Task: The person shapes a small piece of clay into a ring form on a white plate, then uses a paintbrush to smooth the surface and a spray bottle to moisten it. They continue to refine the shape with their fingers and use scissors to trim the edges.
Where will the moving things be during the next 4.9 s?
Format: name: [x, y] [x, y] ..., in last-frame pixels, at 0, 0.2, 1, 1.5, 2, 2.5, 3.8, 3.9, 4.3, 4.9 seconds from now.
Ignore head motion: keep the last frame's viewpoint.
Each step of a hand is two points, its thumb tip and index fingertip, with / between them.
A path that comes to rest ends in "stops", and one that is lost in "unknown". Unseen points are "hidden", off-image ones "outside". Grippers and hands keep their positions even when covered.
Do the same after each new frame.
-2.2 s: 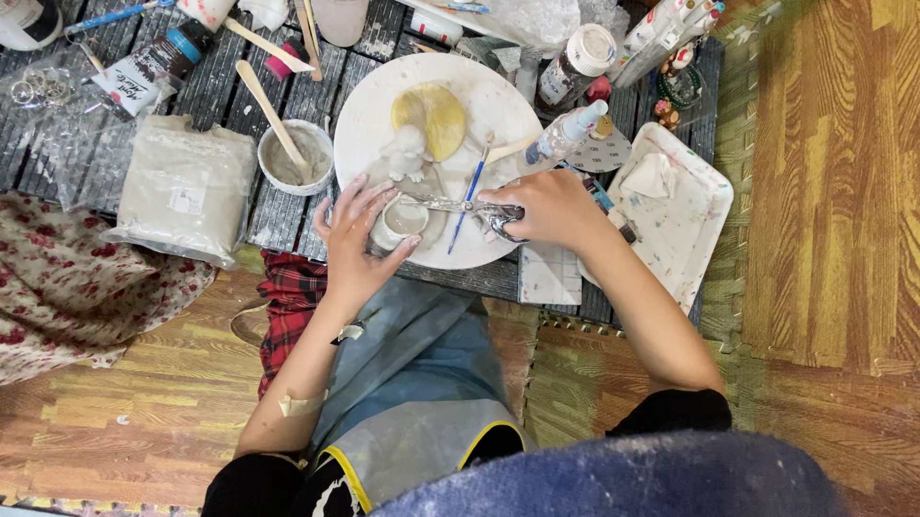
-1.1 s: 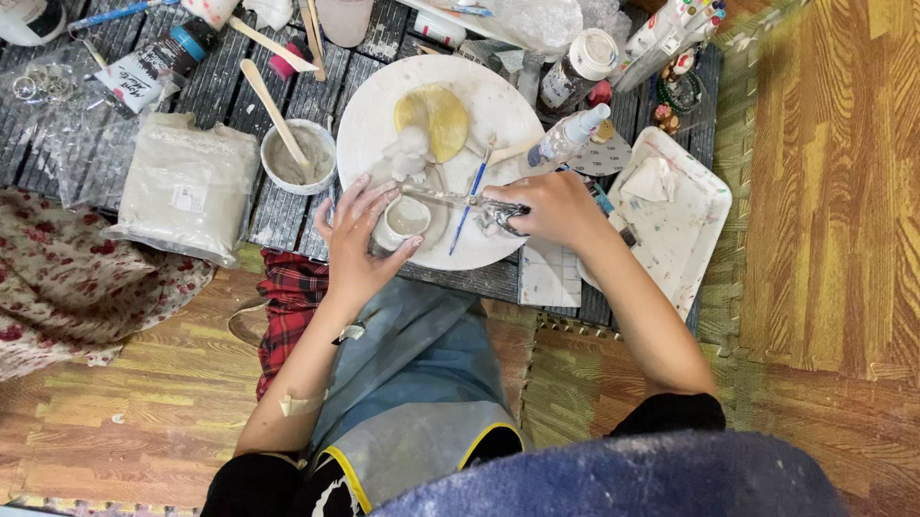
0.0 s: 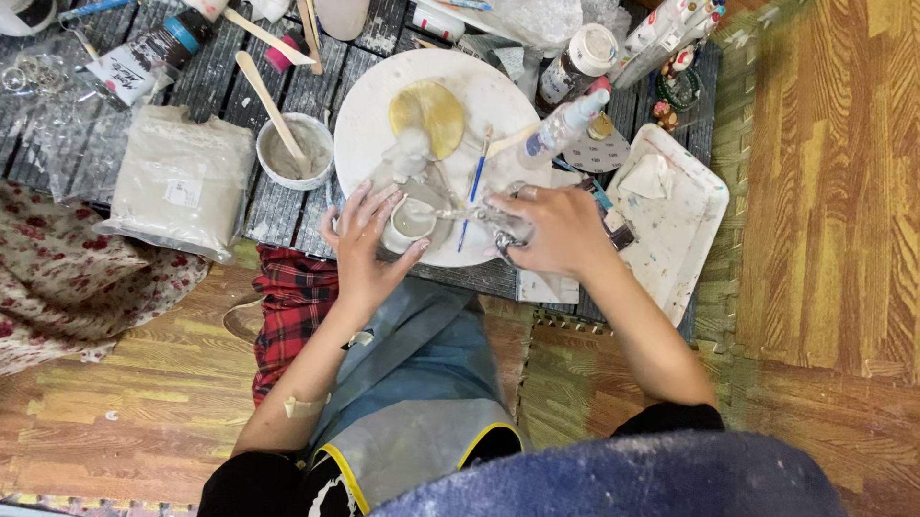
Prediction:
metal scissors: [477, 215] [481, 224] [478, 227] [480, 227] [480, 227] [480, 224] [539, 266] [540, 267] [537, 269] [533, 270]
left hand: [426, 244]/[400, 197] [432, 246]/[405, 201] [435, 247]/[408, 202] [435, 246]/[408, 204] [436, 248]/[410, 203] [436, 248]/[410, 203] [467, 292]/[468, 258] stops
right hand: [512, 250]/[491, 202] [508, 260]/[490, 209] [502, 258]/[483, 214] [501, 259]/[484, 213] [502, 260]/[483, 213] [505, 258]/[487, 208] [560, 301]/[559, 264] [561, 301]/[559, 265] [557, 306]/[555, 269] [558, 302]/[554, 271]

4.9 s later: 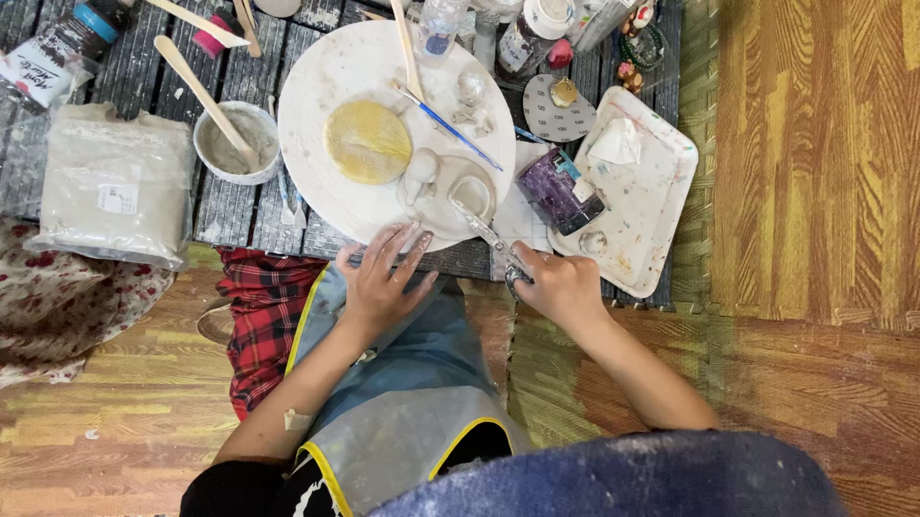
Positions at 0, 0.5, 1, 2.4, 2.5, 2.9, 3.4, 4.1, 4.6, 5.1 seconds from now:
metal scissors: [497, 244] [528, 223] [500, 218] [482, 247] [482, 251] [474, 252] [486, 262] [518, 221] [512, 217] [509, 220]
clay sculpture with ring and figurine: [453, 192] [443, 195] [379, 193] [319, 125] [319, 130] [328, 150] [420, 202] [464, 175] stops
left hand: [431, 272]/[426, 236] [415, 268]/[412, 236] [406, 251]/[395, 222] [320, 192]/[277, 134] [300, 182]/[252, 113] [352, 238]/[290, 179] [380, 262]/[348, 213] [410, 276]/[407, 244] [406, 274]/[399, 241] [405, 272]/[398, 239]
right hand: [525, 274]/[519, 243] [531, 248]/[536, 225] [525, 241]/[524, 210] [509, 271]/[506, 236] [503, 274]/[497, 238] [459, 284]/[480, 257] [480, 298]/[496, 253] [544, 257]/[546, 218] [534, 256]/[537, 215] [532, 257]/[538, 219]

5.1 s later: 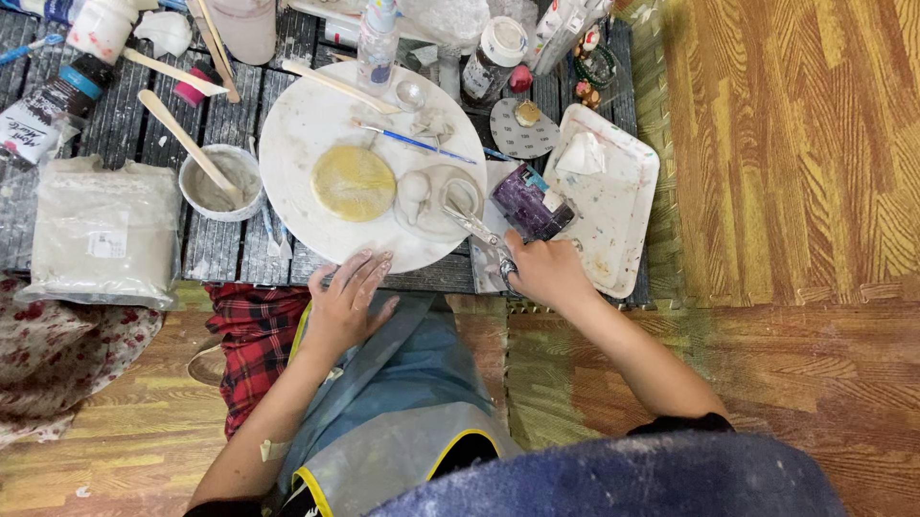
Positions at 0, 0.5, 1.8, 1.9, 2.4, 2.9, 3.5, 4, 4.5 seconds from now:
metal scissors: [489, 237] [489, 239] [442, 248] [442, 262] [443, 260] [442, 263] [448, 255] stops
clay sculpture with ring and figurine: [440, 198] [440, 198] [338, 208] stops
left hand: [393, 295]/[383, 264] [396, 295]/[385, 264] [286, 237]/[295, 201] [287, 241]/[308, 208] [305, 247]/[321, 215] [331, 250]/[328, 210] [333, 217]/[325, 210] [332, 237]/[329, 220] [332, 232]/[328, 219]
right hand: [514, 271]/[516, 234] [520, 270]/[518, 238] [418, 266]/[431, 244] [417, 270]/[432, 248] [415, 266]/[432, 247] [414, 267]/[433, 247] [419, 258]/[436, 242] stops

